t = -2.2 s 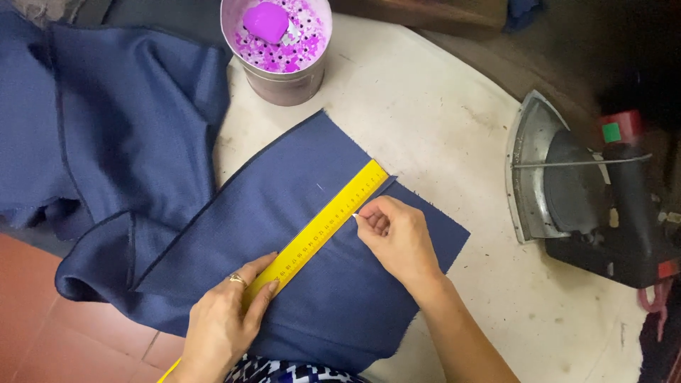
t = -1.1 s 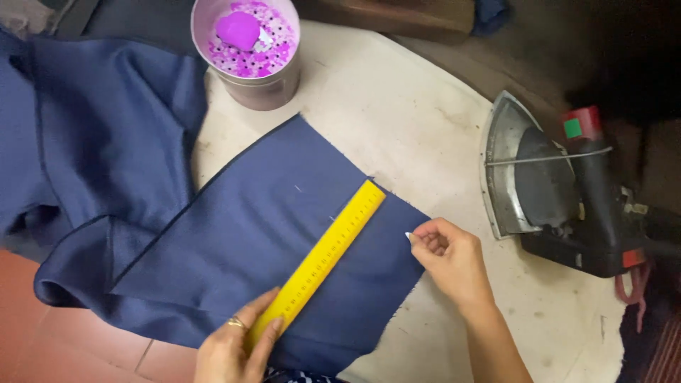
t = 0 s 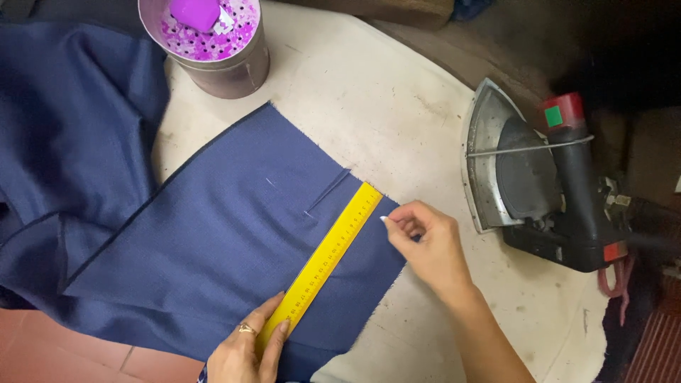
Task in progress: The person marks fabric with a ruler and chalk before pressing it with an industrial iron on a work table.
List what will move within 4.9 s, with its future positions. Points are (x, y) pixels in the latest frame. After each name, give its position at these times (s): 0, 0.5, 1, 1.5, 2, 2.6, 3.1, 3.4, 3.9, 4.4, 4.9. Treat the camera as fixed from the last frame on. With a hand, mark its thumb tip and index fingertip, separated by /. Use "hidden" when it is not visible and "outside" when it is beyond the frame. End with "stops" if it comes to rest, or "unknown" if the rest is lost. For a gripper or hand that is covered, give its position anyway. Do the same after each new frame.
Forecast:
long yellow ruler: (281, 319) (282, 318) (276, 321) (189, 212) (308, 230) (302, 227) (305, 228) (304, 228) (291, 234) (291, 223) (288, 219)
small white tailor's chalk: (384, 219) (358, 242) (368, 251) (329, 326) (406, 276) (388, 236) (336, 226) (309, 214) (392, 247) (335, 211) (328, 205)
left hand: (283, 325)/(279, 295) (283, 323)/(280, 294) (276, 328)/(277, 299) (195, 214)/(183, 218) (305, 232)/(286, 224) (302, 233)/(287, 224) (302, 230)/(286, 223) (301, 230)/(285, 224) (284, 233)/(273, 224) (281, 218)/(275, 214) (281, 219)/(274, 213)
right hand: (386, 224)/(387, 225) (358, 251)/(363, 247) (372, 258)/(375, 260) (329, 334)/(333, 327) (405, 285)/(409, 282) (392, 243)/(394, 242) (339, 232)/(342, 232) (310, 213)/(320, 220) (396, 257)/(399, 252) (339, 218)/(341, 215) (332, 214)/(334, 211)

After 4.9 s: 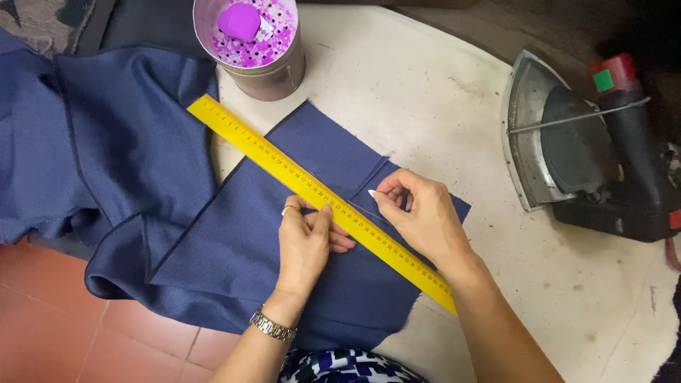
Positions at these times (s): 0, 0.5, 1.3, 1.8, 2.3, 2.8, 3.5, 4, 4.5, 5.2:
long yellow ruler: (334, 209) (333, 206) (332, 214) (78, 87) (260, 151) (254, 144) (227, 114) (245, 123) (240, 122) (239, 121)
small white tailor's chalk: (372, 193) (341, 184) (401, 225) (433, 243) (398, 224) (442, 249) (442, 248) (442, 247) (433, 247) (401, 231)
left hand: (328, 209)/(321, 204) (328, 208)/(320, 204) (319, 212)/(317, 210) (57, 88)/(96, 65) (276, 178)/(279, 145) (284, 166)/(297, 138) (251, 131)/(276, 127) (274, 139)/(302, 140) (269, 135)/(300, 138) (268, 135)/(298, 137)
right hand: (377, 200)/(378, 197) (346, 185)/(347, 184) (406, 232)/(409, 226) (437, 244)/(440, 244) (395, 225)/(396, 223) (441, 247)/(437, 248) (442, 247)/(439, 247) (440, 245)/(438, 245) (432, 248)/(432, 251) (397, 234)/(395, 236)

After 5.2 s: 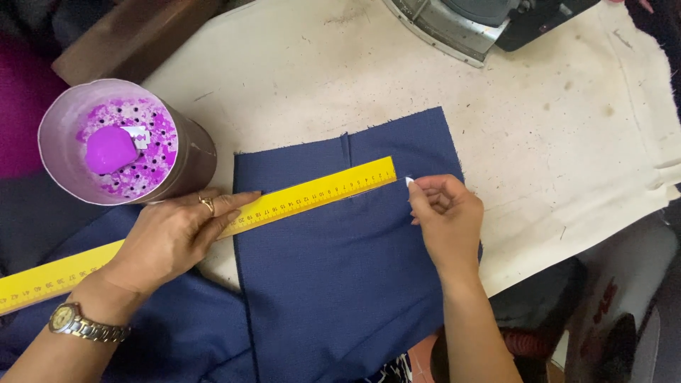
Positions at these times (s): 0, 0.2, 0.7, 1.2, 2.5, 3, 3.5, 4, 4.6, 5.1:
long yellow ruler: (198, 232) (201, 231) (203, 228) (200, 230) (438, 242) (468, 188) (458, 188) stops
small white tailor's chalk: (410, 181) (406, 182) (401, 182) (405, 195) (538, 70) (464, 81) (385, 115) (333, 171) (300, 206) (361, 178)
left hand: (233, 217)/(257, 194) (234, 218)/(257, 193) (234, 218)/(257, 195) (233, 216)/(257, 195) (412, 231)/(388, 227) (438, 192)/(457, 189) (440, 191)/(460, 186) (439, 190)/(468, 188) (440, 190)/(469, 189) (441, 190)/(463, 186)
right hand: (410, 187)/(409, 189) (405, 186)/(406, 190) (400, 188)/(403, 187) (408, 200)/(410, 205) (527, 75)/(518, 58) (458, 81)/(449, 77) (385, 115)/(379, 116) (332, 167)/(334, 168) (296, 200)/(298, 199) (301, 187)/(310, 184)

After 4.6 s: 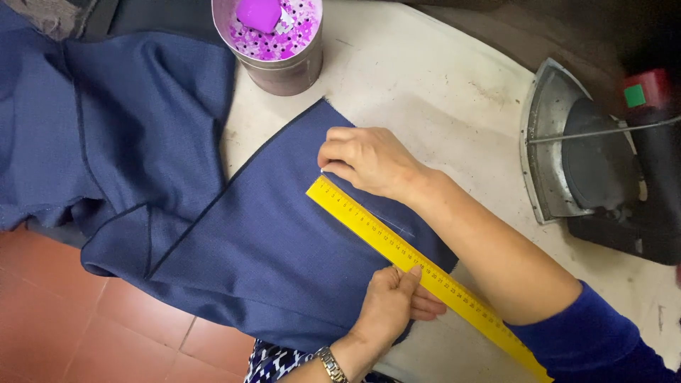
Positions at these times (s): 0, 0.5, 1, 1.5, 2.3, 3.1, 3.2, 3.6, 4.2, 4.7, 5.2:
long yellow ruler: (429, 276) (430, 276) (298, 274) (18, 205) (91, 78) (81, 102) stops
small white tailor's chalk: (322, 170) (379, 196) (448, 226) (509, 306) (529, 311) stops
left hand: (419, 267)/(438, 289) (419, 267)/(436, 282) (296, 293)/(286, 281) (11, 165)/(34, 175) (90, 65)/(57, 38) (326, 182)/(330, 129) (324, 181)/(329, 130) (364, 275)/(395, 231) (334, 254)/(309, 241) (366, 234)/(384, 187) (338, 235)/(355, 165)
right hand: (324, 166)/(325, 166) (336, 161)/(344, 165) (456, 230)/(454, 233) (514, 307)/(512, 309) (555, 319)/(551, 313) (396, 264)/(445, 229) (396, 266)/(444, 229) (372, 272)/(392, 225) (393, 307)/(406, 309) (357, 248)/(380, 207) (394, 280)/(431, 233)

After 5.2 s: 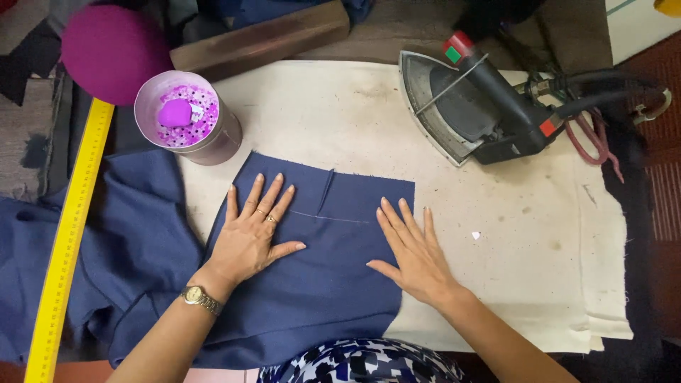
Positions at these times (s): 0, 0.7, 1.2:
left hand: (307, 247)/(295, 189) (286, 223)/(288, 216) (201, 220)/(205, 206)
right hand: (367, 262)/(376, 212) (383, 238)/(381, 237) (383, 212)/(373, 219)

